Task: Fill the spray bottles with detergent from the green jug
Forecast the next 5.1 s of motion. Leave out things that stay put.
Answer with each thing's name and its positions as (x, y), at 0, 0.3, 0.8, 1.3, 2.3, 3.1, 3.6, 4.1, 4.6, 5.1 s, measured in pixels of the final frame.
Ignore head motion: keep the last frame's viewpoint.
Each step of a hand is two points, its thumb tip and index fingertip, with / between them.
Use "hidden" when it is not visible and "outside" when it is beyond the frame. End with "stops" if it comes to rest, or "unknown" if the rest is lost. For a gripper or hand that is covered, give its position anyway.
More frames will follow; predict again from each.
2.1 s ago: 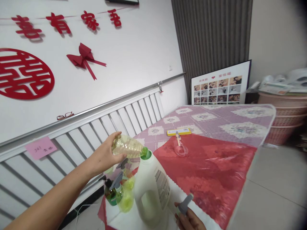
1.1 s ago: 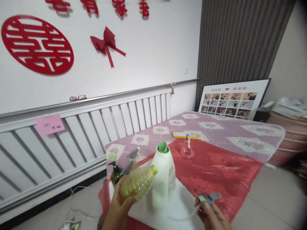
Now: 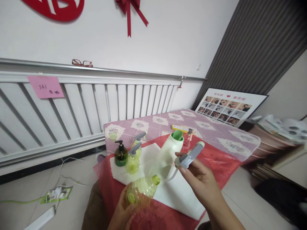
ribbed yellow spray bottle: (141, 193) (142, 193) (147, 196) (149, 198) (149, 203) stops
grey and green spray head: (190, 157) (198, 156) (178, 167) (173, 177) (163, 178) (164, 179) (154, 181) (161, 177) (166, 181) (166, 185)
left hand: (132, 203)/(133, 183) (133, 202)/(132, 183) (135, 209)/(137, 185) (143, 212)/(141, 187) (154, 222)/(138, 190) (153, 219)/(138, 190) (152, 220)/(138, 189) (151, 224)/(139, 190) (151, 217)/(136, 190) (150, 220)/(137, 190)
right hand: (178, 165)/(176, 156) (184, 165)/(181, 155) (171, 175)/(166, 166) (165, 185)/(160, 175) (159, 190)/(156, 176) (157, 195)/(152, 183) (163, 192)/(160, 181) (156, 193)/(155, 177) (156, 190)/(153, 181) (154, 192)/(153, 182)

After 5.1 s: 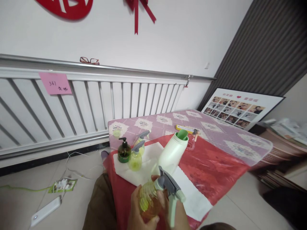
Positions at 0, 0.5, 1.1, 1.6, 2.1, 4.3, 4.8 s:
ribbed yellow spray bottle: (150, 200) (150, 200) (150, 200) (149, 199) (145, 194) (129, 189) (152, 174)
grey and green spray head: (169, 184) (164, 186) (166, 179) (166, 181) (157, 172) (116, 169) (145, 156)
pale green detergent jug: (172, 153) (172, 153) (172, 153) (172, 153) (172, 153) (181, 161) (203, 175)
right hand: (156, 189)/(156, 180) (157, 188)/(156, 178) (160, 188)/(157, 182) (157, 188)/(156, 178) (142, 209)/(148, 178) (164, 170)/(162, 171) (182, 186)/(178, 186)

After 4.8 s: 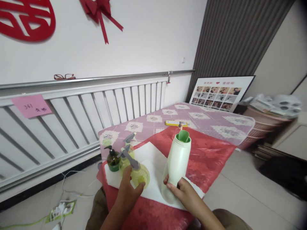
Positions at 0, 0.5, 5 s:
ribbed yellow spray bottle: (140, 176) (145, 153) (145, 149)
grey and green spray head: (130, 160) (140, 140) (141, 135)
pale green detergent jug: (177, 166) (177, 166) (190, 164)
left hand: (140, 181)/(133, 166) (148, 154)/(141, 145) unknown

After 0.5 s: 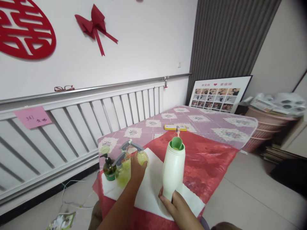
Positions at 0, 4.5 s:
pale green detergent jug: (173, 172) (190, 170)

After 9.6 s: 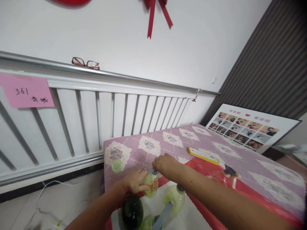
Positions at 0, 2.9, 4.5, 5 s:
clear yellow spray bottle with grey trigger: (150, 183) (149, 174) stops
round yellow spray bottle with grey trigger: (154, 221) (155, 212) (153, 211) (153, 211)
pink spray bottle: (229, 176) (229, 176) (225, 186) outside
left hand: (148, 189)/(149, 176) (160, 210)/(156, 195) unknown

